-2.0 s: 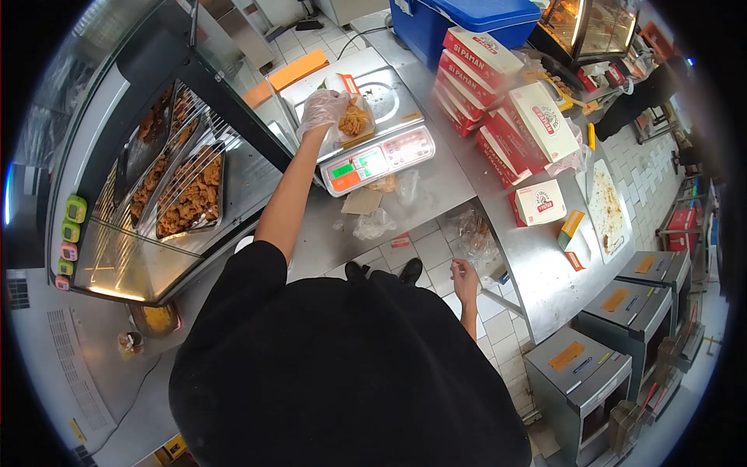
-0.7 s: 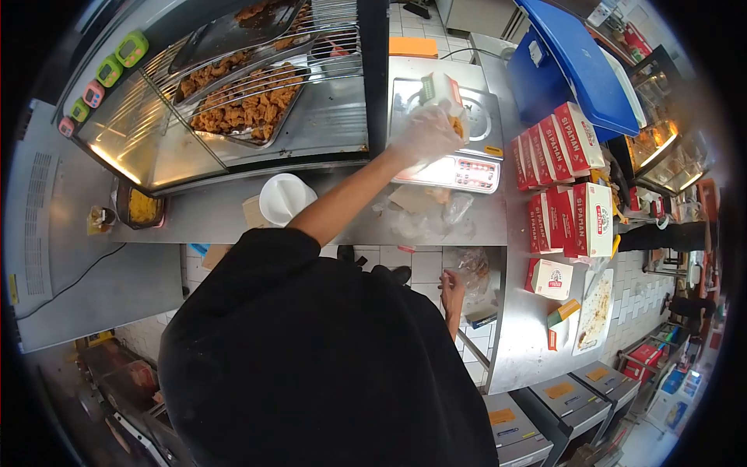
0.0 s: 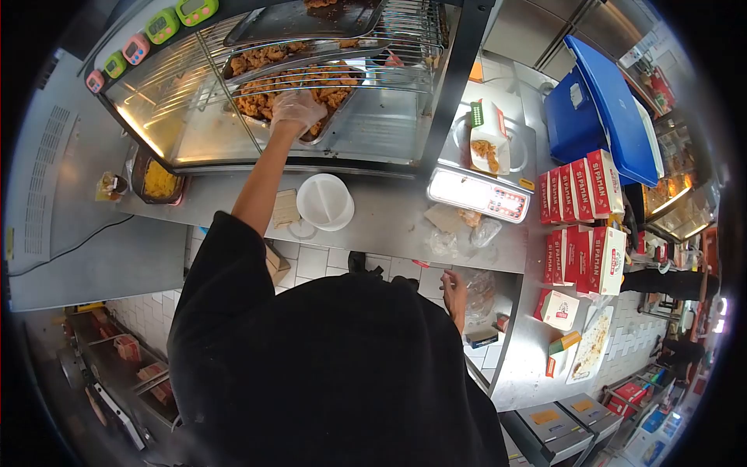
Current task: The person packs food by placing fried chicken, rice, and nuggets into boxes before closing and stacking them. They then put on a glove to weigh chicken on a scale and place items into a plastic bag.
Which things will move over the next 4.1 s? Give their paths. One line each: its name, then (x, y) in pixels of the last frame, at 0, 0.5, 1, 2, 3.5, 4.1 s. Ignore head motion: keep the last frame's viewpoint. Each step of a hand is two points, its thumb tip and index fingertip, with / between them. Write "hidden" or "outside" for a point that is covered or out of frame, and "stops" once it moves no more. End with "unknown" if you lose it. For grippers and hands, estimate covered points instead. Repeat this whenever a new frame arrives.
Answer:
left hand: (316, 106)/(305, 106) (316, 113)/(315, 99) (314, 110)/(314, 105) (467, 201)/(462, 192) (485, 119)/(473, 90) (354, 222)/(348, 221)
right hand: (446, 276)/(447, 271) (438, 284)/(439, 281) (440, 290)/(441, 287) (467, 317)/(465, 314) (507, 167)/(506, 167) (501, 304)/(496, 304)

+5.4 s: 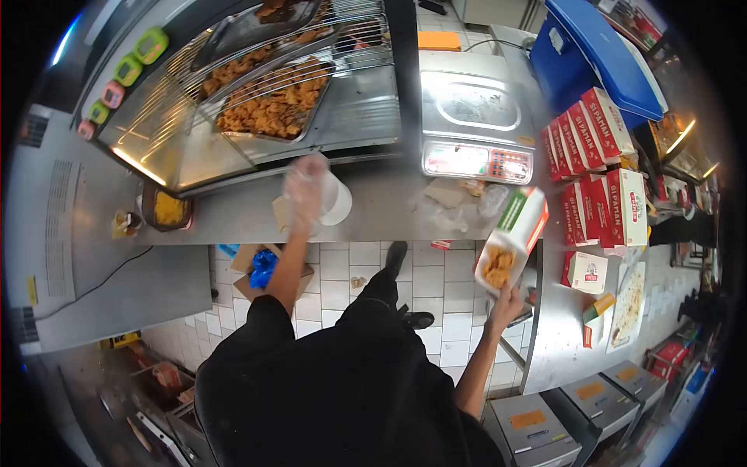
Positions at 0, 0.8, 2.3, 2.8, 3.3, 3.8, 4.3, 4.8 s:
white takeout box with green and orange lid holding nuggets: (509, 245) (494, 308) (609, 428) (664, 363) (681, 297) (676, 213) (672, 190) (667, 191)
white paper order receipt: hidden hidden hidden hidden (702, 212) (703, 202) (705, 186) (712, 180)
left hand: (324, 166)/(323, 164) (376, 194)/(377, 180) (599, 425)/(603, 410) (655, 368)/(654, 352) (674, 300)/(669, 293) (676, 219)/(672, 218) (673, 198)/(667, 196) (667, 201)/(661, 199)
right hand: (508, 280)/(502, 277) (479, 338)/(475, 333) (584, 437)/(587, 433) (652, 377)/(651, 371) (684, 298)/(680, 295) (679, 199)/(676, 196) (683, 192)/(680, 186) (693, 191)/(688, 187)

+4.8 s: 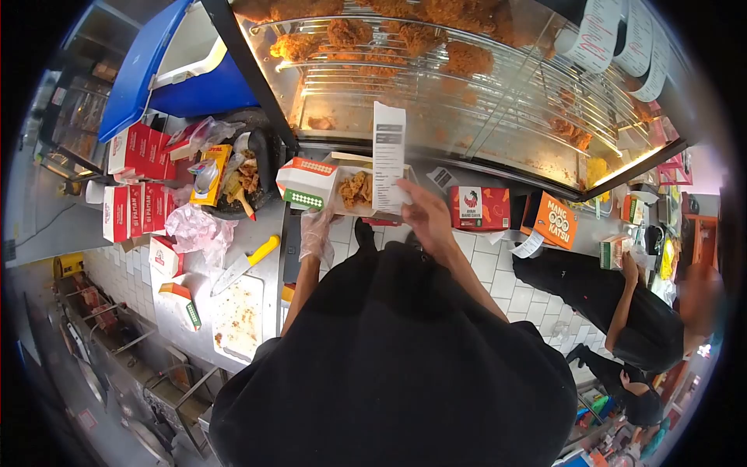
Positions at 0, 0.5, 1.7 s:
white paper order receipt: (389, 158) (351, 163) (350, 166)
left hand: (333, 207)/(332, 201) (310, 205)/(312, 203) (343, 209)/(339, 200)
right hand: (415, 193)/(399, 185) (420, 183)/(401, 170) (378, 199)/(376, 188)

